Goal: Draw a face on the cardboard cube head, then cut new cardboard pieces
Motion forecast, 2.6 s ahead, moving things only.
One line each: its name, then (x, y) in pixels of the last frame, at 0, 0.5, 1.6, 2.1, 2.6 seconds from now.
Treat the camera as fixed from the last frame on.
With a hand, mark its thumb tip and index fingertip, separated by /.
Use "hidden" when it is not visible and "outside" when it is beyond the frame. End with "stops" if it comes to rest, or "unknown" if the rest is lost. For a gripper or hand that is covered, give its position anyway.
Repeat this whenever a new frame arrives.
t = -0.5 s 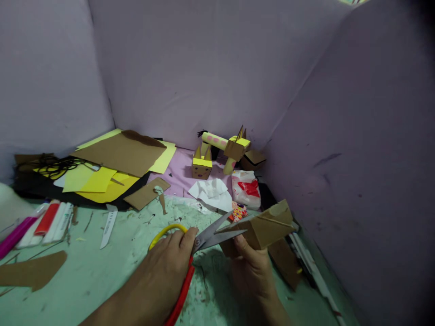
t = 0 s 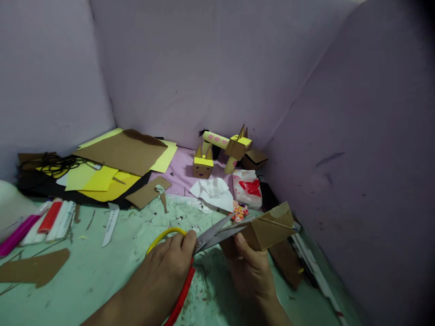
red and yellow handled scissors: (198, 245) (200, 245) (203, 247) (207, 247) (206, 245)
left hand: (170, 258)/(194, 242) (172, 260)/(195, 235) (178, 263)/(196, 248) (181, 270)/(199, 247) (178, 263)/(198, 253)

